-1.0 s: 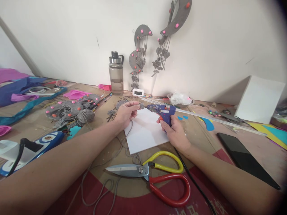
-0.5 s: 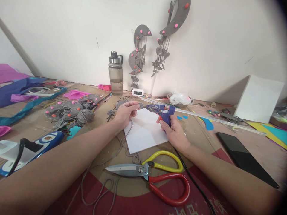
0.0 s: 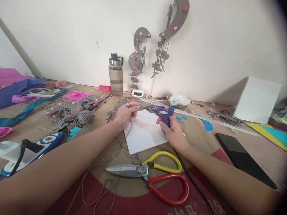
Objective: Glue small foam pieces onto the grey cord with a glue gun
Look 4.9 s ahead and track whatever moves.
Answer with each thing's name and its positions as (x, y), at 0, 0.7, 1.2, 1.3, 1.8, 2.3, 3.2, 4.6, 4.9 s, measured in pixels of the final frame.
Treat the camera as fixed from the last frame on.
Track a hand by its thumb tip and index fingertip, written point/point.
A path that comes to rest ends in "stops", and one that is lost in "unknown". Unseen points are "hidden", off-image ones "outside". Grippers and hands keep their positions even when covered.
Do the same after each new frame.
blue hot glue gun: (163, 112) (162, 112) (162, 112) (163, 113) (163, 113) (162, 113) (162, 113) (154, 121) (164, 127)
small grey and blue foam heart: (141, 107) (140, 107) (141, 108) (141, 108) (141, 108) (141, 108) (141, 107) (144, 107) (153, 112)
left hand: (141, 107)/(138, 105) (140, 107)/(138, 105) (141, 107)/(138, 105) (141, 107)/(138, 105) (141, 108)/(138, 106) (141, 108)/(138, 105) (141, 108)/(138, 105) (144, 108)/(142, 105) (153, 114)/(152, 110)
right hand: (161, 121)/(159, 119) (160, 121)/(159, 119) (160, 121)/(159, 118) (160, 121)/(159, 119) (160, 121)/(159, 118) (160, 121)/(159, 120) (160, 122)/(159, 120) (159, 117)/(160, 115) (155, 114)/(155, 119)

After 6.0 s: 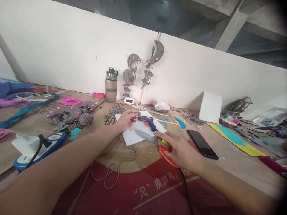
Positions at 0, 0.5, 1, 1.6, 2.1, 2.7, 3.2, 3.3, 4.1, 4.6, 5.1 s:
scissors with red and yellow handles: (155, 140) (157, 124) (157, 124) (157, 124) (157, 124) (157, 125) (157, 124) (157, 125) (157, 125) (157, 125) (159, 123)
small grey and blue foam heart: (139, 114) (140, 114) (144, 115) stops
left hand: (140, 115)/(137, 114) (141, 114)/(139, 114) (144, 116)/(144, 115) (145, 118)/(145, 117) (145, 119)/(145, 117) (145, 119)/(143, 118) (145, 117)/(143, 118) (144, 117)/(143, 118) (145, 119)/(143, 120) stops
right hand: (164, 146)/(153, 134) (160, 128)/(157, 120) (162, 130)/(159, 121) (163, 130)/(159, 121) (163, 130)/(160, 122) (162, 130)/(159, 122) (160, 130)/(158, 122) (161, 131)/(158, 123) (163, 130)/(159, 122) (163, 130)/(159, 122) (163, 127)/(161, 120)

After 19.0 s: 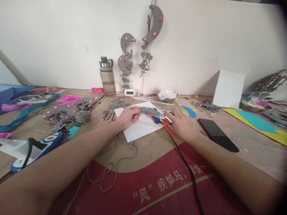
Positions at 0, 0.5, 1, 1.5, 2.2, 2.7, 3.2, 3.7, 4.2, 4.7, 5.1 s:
scissors with red and yellow handles: (162, 116) (162, 117) (163, 115) (162, 116) (162, 116) (162, 117) (164, 115) (165, 112) (167, 110) (164, 113) (165, 112)
small grey and blue foam heart: (141, 110) (142, 110) (142, 110) (141, 110) (141, 110) (142, 110) (143, 110) (146, 115) (143, 120) (140, 127) (140, 127)
left hand: (142, 111)/(141, 110) (141, 112)/(141, 111) (142, 112)/(142, 110) (142, 111)/(141, 110) (141, 112)/(140, 111) (141, 112)/(141, 111) (143, 112)/(142, 110) (143, 115)/(145, 117) (141, 127)/(150, 126) (150, 105)/(149, 109) (147, 103)/(145, 107)
right hand: (169, 121)/(166, 114) (169, 121)/(165, 114) (171, 121)/(166, 114) (169, 122)/(165, 113) (169, 122)/(165, 114) (170, 122)/(165, 115) (171, 120)/(166, 113) (173, 118)/(169, 111) (178, 114)/(171, 107) (177, 116)/(168, 108) (178, 114)/(168, 106)

